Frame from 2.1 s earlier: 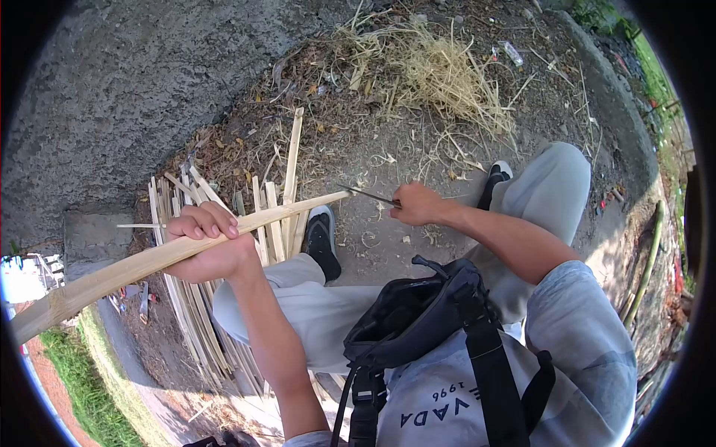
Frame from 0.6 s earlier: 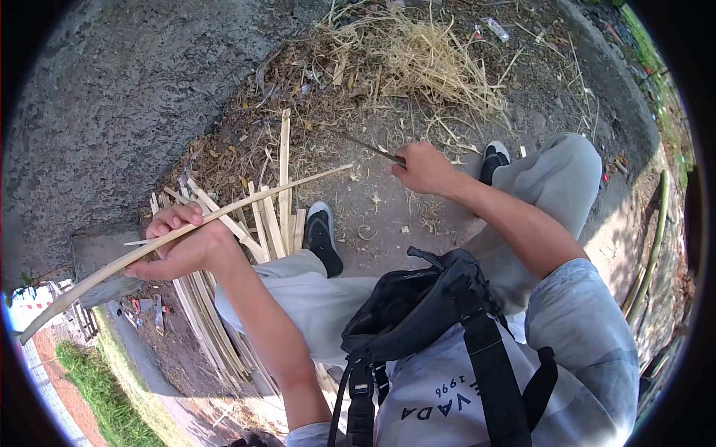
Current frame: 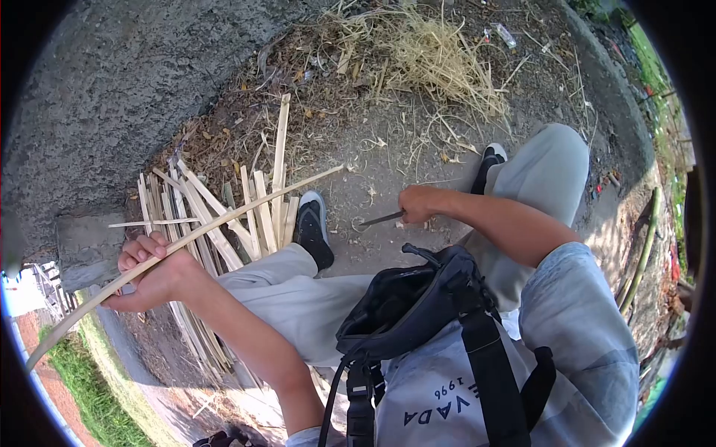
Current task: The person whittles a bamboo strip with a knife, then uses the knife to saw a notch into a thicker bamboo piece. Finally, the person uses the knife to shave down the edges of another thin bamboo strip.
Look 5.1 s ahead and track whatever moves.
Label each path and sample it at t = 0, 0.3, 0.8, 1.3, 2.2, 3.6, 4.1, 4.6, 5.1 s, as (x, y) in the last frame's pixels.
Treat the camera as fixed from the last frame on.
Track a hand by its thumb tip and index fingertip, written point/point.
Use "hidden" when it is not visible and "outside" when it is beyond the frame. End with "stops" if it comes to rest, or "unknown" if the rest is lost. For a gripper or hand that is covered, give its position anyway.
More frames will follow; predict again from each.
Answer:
long split bamboo strip: (173, 247) (180, 251) (165, 265) (161, 267) (159, 267) (162, 277) (127, 273) (177, 189) (181, 144)
knife with wooden handle: (392, 217) (395, 163) (378, 170) (398, 149) (414, 170) (455, 79) (413, 130) (366, 161) (364, 147)
left hand: (104, 309)/(134, 266) (102, 311)/(130, 274) (106, 323)/(128, 292) (106, 319)/(128, 288) (104, 311)/(131, 284) (108, 317)/(134, 294) (110, 310)/(146, 260) (152, 222)/(206, 179) (168, 168)/(223, 134)
right hand: (407, 220)/(409, 211) (407, 166)/(411, 161) (390, 175)/(397, 173) (409, 158)/(414, 156) (433, 172)/(438, 169) (467, 89)/(473, 88) (442, 147)/(460, 157) (381, 188)/(392, 196) (376, 173)/(389, 181)

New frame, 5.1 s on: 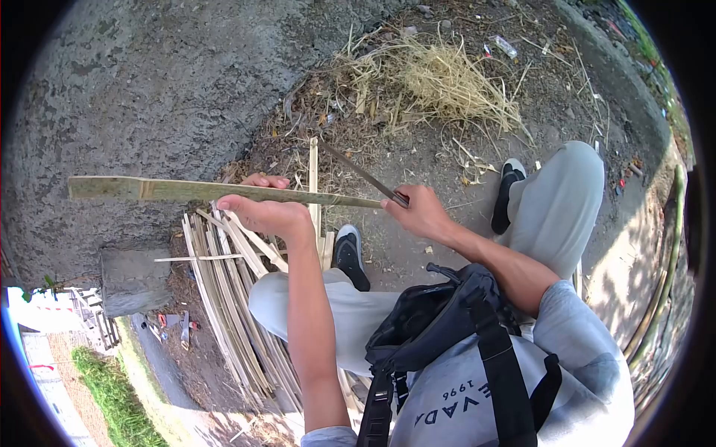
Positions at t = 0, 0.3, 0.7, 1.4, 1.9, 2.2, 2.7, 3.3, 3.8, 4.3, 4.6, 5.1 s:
long split bamboo strip: (224, 192) (227, 162) (226, 196) (249, 230) (257, 244) (256, 240) (265, 239) (248, 238) (252, 243) (258, 244) (268, 238) (262, 235)
knife with wooden handle: (376, 183) (369, 177) (359, 200) (336, 215) (360, 217) (368, 214) (326, 211) (335, 214) (356, 216) (368, 215) (363, 215) (388, 218)
left hand: (215, 211)/(256, 184) (233, 171)/(256, 166) (237, 178)/(253, 173) (234, 214)/(268, 237) (267, 224)/(267, 253) (270, 221)/(270, 248) (280, 220)/(276, 246) (255, 218)/(258, 244) (258, 218)/(260, 246) (274, 224)/(271, 250) (273, 219)/(272, 248) (265, 216)/(265, 244)
right hand: (387, 205)/(402, 210) (380, 199)/(393, 204) (372, 215)/(384, 217) (359, 225)/(371, 239) (376, 227)/(389, 244) (382, 224)/(392, 236) (361, 228)/(371, 239) (364, 227)/(373, 236) (368, 226)/(380, 235) (385, 225)/(394, 239) (386, 229)/(394, 244) (400, 230)/(408, 242)

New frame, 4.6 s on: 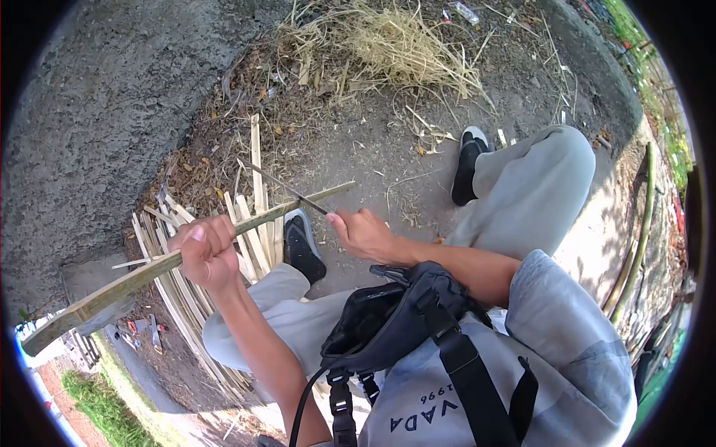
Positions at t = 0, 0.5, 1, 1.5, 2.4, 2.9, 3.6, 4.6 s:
long split bamboo strip: (195, 250) (188, 247) (177, 254) (160, 252) (163, 253) (159, 264) (199, 259) (189, 266)
knife with wooden handle: (307, 200) (337, 200) (367, 198) (333, 208) (357, 200) (314, 198) (351, 198) (315, 211)
left hand: (196, 228)/(202, 260) (187, 224)/(195, 256) (185, 232)/(192, 261) (192, 219)/(198, 251) (188, 217)/(194, 250) (222, 225)/(212, 252) (212, 238)/(210, 265) (191, 243)/(200, 273)
right hand: (334, 215)/(346, 229) (351, 213)/(362, 224) (366, 211)/(379, 220) (333, 219)/(348, 218) (355, 217)/(369, 219) (325, 205)/(341, 219) (353, 205)/(364, 228) (325, 215)/(343, 228)

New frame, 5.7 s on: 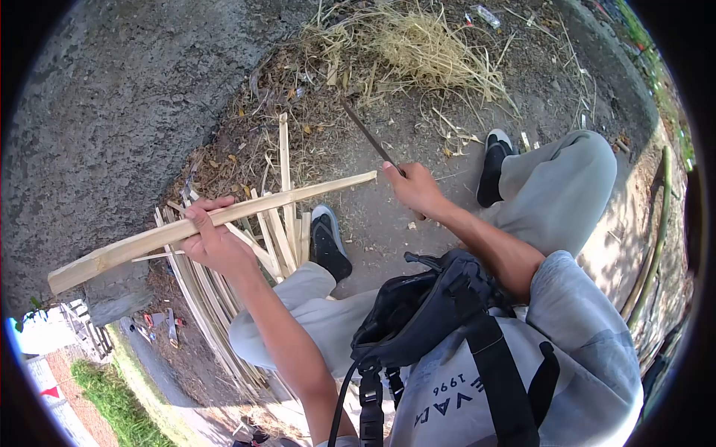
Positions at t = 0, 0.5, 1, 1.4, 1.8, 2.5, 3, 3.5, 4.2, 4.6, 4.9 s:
long split bamboo strip: (210, 219) (222, 236) (224, 229) (221, 226) (227, 219) (219, 217) (177, 227) (171, 176) (196, 187) (199, 187) (202, 190)
knife with wooden handle: (383, 154) (387, 155) (392, 192) (389, 189) (371, 205) (391, 198) (374, 196) (335, 183) (393, 131) (401, 129) (407, 124)
left hand: (185, 208)/(206, 207) (216, 242)/(217, 236) (198, 227)/(210, 237) (191, 224)/(204, 237) (198, 213)/(211, 228) (196, 206)/(213, 220) (204, 189)/(231, 205) (178, 207)/(229, 149) (175, 202)/(227, 170) (173, 204)/(231, 171) (182, 204)/(238, 175)
right hand: (387, 167)/(397, 188) (389, 165)/(404, 187) (400, 201)/(412, 211) (394, 202)/(406, 209) (377, 216)/(387, 220) (394, 219)/(405, 217) (386, 211)/(398, 209) (354, 198)/(379, 212) (380, 134)/(381, 141) (387, 139)/(388, 142) (393, 133)/(394, 138)

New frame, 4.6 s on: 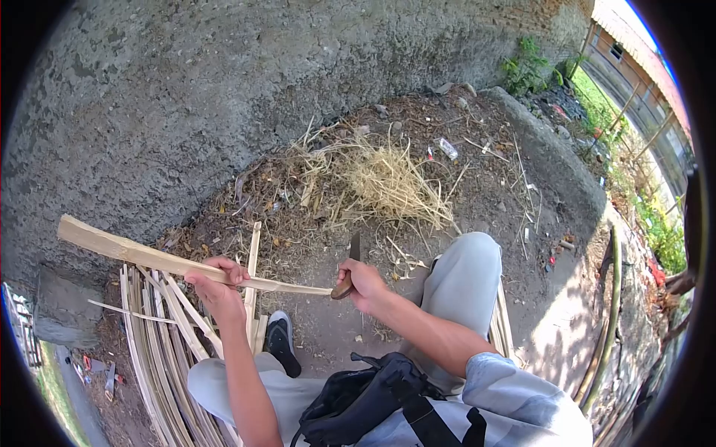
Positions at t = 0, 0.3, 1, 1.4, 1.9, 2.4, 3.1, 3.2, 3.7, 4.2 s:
knife with wooden handle: (354, 259) (359, 256) (356, 258) (357, 258) (356, 259) (354, 262) (352, 265) (352, 265) (321, 265) (290, 280)
right hand: (342, 266)/(342, 268) (347, 262)/(347, 266) (346, 265)/(347, 268) (347, 263)/(347, 266) (346, 264)/(346, 268) (344, 265)/(345, 269) (342, 269)/(341, 272) (341, 269)/(341, 273) (327, 275)/(323, 290) (305, 295)/(313, 308)

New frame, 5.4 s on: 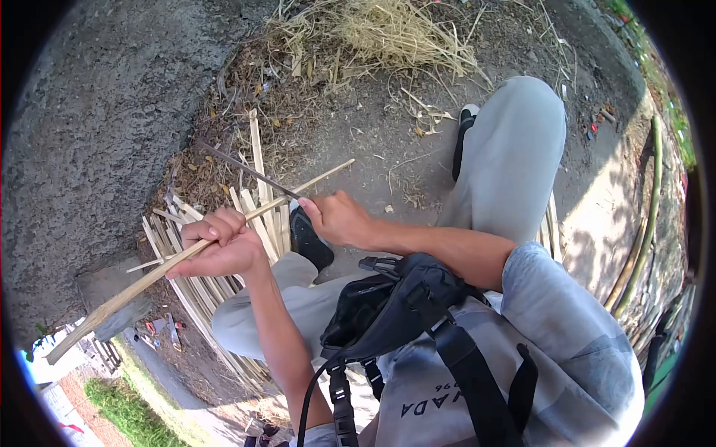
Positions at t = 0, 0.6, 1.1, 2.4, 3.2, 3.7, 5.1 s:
long split bamboo strip: (201, 245) (205, 265) (213, 265) (198, 260) (197, 254) (196, 238) (185, 247)
knife with wooden handle: (276, 186) (273, 205) (291, 196) (322, 187) (354, 176) (347, 183) (344, 188)
left hand: (167, 281)/(210, 233) (178, 300)/(214, 252) (188, 304)/(227, 251) (178, 290)/(223, 245) (174, 280)/(221, 234) (168, 269)/(213, 224) (163, 275)/(204, 233)
right hand: (301, 204)/(318, 223) (293, 216)/(316, 227) (306, 211)/(327, 220) (337, 196)/(352, 204) (362, 190)/(372, 195) (363, 199)/(368, 202) (356, 202)/(366, 204)

